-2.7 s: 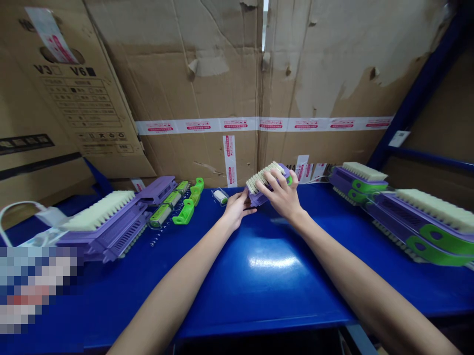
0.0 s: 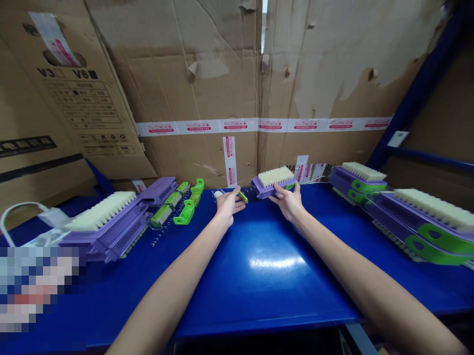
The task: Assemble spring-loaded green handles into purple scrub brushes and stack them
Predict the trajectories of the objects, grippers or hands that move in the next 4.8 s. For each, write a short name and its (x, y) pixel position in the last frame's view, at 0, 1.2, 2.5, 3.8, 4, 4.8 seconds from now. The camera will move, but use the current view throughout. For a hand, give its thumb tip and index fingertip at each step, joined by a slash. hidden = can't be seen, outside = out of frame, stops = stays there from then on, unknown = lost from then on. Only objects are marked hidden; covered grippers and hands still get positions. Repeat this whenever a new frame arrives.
purple scrub brush with green handle: (274, 182) (264, 187) (267, 185) (262, 187) (259, 193) (258, 191)
small green insert plate: (243, 197) (246, 199) (248, 194) (257, 191) stops
left hand: (241, 185)/(239, 192) (246, 187)/(243, 193) (247, 196)/(248, 194) (252, 201)/(246, 179) (253, 202)/(253, 189) (248, 199)/(248, 186)
right hand: (274, 184)/(290, 175) (265, 190)/(280, 176) (267, 188)/(283, 177) (272, 188)/(268, 187) (268, 190)/(264, 191) (263, 198)/(264, 187)

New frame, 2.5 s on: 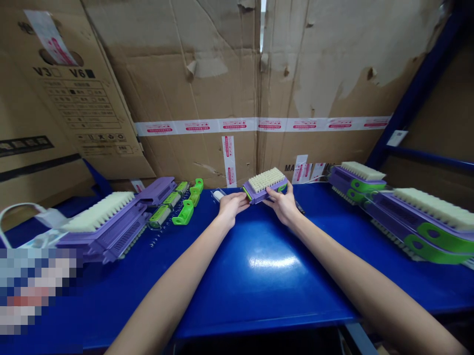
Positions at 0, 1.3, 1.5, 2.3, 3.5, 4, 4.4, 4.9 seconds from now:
purple scrub brush with green handle: (267, 184) (262, 187) (259, 193) (257, 190) (251, 195) (253, 194) (256, 194) (260, 200)
white roller in green holder: (218, 196) (218, 196) (218, 196) (218, 196) (219, 198) (223, 188) (231, 193) (237, 194)
small green insert plate: (247, 194) (257, 191) (257, 198) (256, 194) (247, 202) (248, 199) (252, 203) hidden
left hand: (246, 195)/(247, 194) (251, 201)/(245, 179) (252, 202)/(252, 189) (247, 199)/(247, 186) (223, 182)/(223, 188) (231, 184)/(227, 184) (251, 193)/(241, 195) (252, 201)/(246, 190)
right hand: (266, 188)/(282, 176) (271, 188)/(268, 187) (268, 190)/(263, 190) (262, 198)/(263, 186) (261, 203)/(259, 195) (261, 201)/(262, 195) (263, 204)/(262, 196) (266, 192)/(269, 197)

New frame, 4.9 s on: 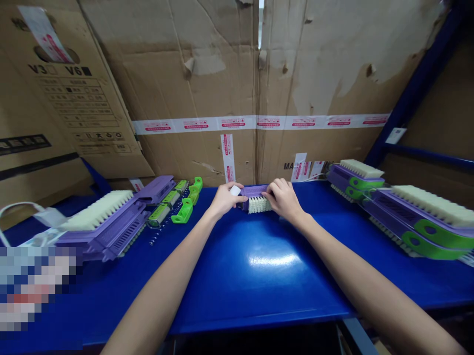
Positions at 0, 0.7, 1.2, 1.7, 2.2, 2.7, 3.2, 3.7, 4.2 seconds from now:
left hand: (251, 199)/(245, 188) (239, 194)/(238, 186) (239, 194)/(236, 189) (238, 196)/(234, 189) (239, 198)/(237, 191) (241, 201)/(241, 192) (245, 198)/(249, 188) (242, 183)/(246, 191) (244, 180)/(245, 191)
right hand: (265, 190)/(268, 194) (267, 189)/(264, 182) (265, 191)/(263, 184) (266, 191)/(264, 182) stops

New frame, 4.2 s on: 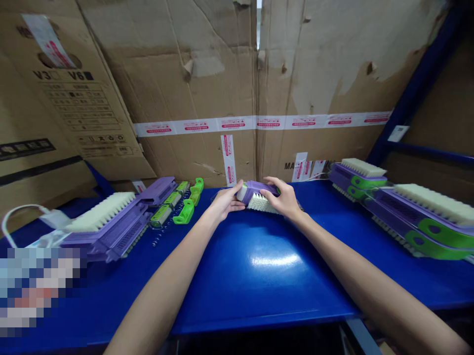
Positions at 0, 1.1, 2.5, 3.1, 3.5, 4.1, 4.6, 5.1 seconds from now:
white roller in green holder: (241, 191) (245, 187) (241, 198) (240, 201) (236, 202) stops
left hand: (245, 181)/(246, 192) (227, 192)/(218, 192) (237, 190)/(235, 186) (229, 183)/(230, 185) (237, 186)/(237, 190) (236, 186)/(238, 193) (238, 190)/(239, 191) (244, 189)/(240, 185)
right hand: (261, 190)/(262, 180) (265, 186)/(268, 176) (257, 194)/(260, 181) (286, 176)/(272, 181) (277, 182)/(267, 185) (272, 187)/(265, 187) (273, 188)/(266, 187) (271, 188)/(267, 182)

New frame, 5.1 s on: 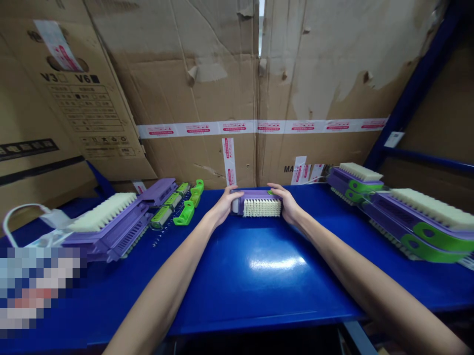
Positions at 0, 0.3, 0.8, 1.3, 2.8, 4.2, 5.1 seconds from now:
purple scrub brush with green handle: (261, 203) (263, 204) (260, 202) (258, 202) (238, 194) (258, 195) (258, 196)
purple scrub brush without handle: (159, 192) (159, 192) (159, 192) (159, 192) (159, 192) (164, 186) (184, 166)
white roller in green holder: (236, 205) hidden hidden hidden (223, 177) (262, 175) (262, 174)
clear plastic end cover: (236, 205) (239, 208) (235, 212) (233, 213) (221, 175) (263, 170) (263, 170)
left hand: (245, 191)/(241, 187) (248, 187)/(246, 195) (243, 187)/(244, 195) (246, 187)/(242, 196) (229, 175)/(226, 177) (174, 188)/(154, 180) (195, 161)/(172, 158)
right hand: (271, 191)/(267, 185) (272, 191)/(268, 187) (280, 182)/(266, 189) (275, 186)/(266, 190) (248, 211)/(249, 190) (250, 203)/(271, 172) (251, 202)/(271, 172)

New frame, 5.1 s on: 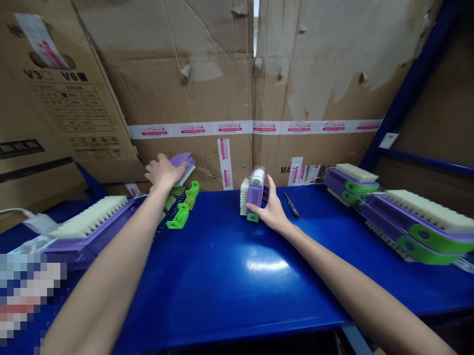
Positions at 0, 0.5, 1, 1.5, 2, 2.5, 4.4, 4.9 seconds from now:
purple scrub brush with green handle: (253, 198) (256, 196) (260, 192) (247, 196) (235, 194) (189, 155) hidden hidden
purple scrub brush without handle: (178, 168) (228, 187) (226, 191) stops
white roller in green holder: (258, 177) (258, 178) (263, 177) (249, 176) (234, 177) (188, 131) hidden hidden
clear plastic end cover: (258, 172) (259, 173) (264, 173) (249, 172) (235, 173) (189, 127) hidden hidden
left hand: (189, 163)/(165, 160) (236, 188)/(223, 180) (254, 196)/(245, 179) (235, 185)/(229, 174) (247, 192)/(222, 167) (202, 151)/(175, 121) unknown
right hand: (246, 205)/(267, 174) (246, 204)/(269, 174) (246, 204)/(276, 176) (252, 199)/(266, 179) (247, 206)/(253, 183) (249, 205)/(253, 184) stops

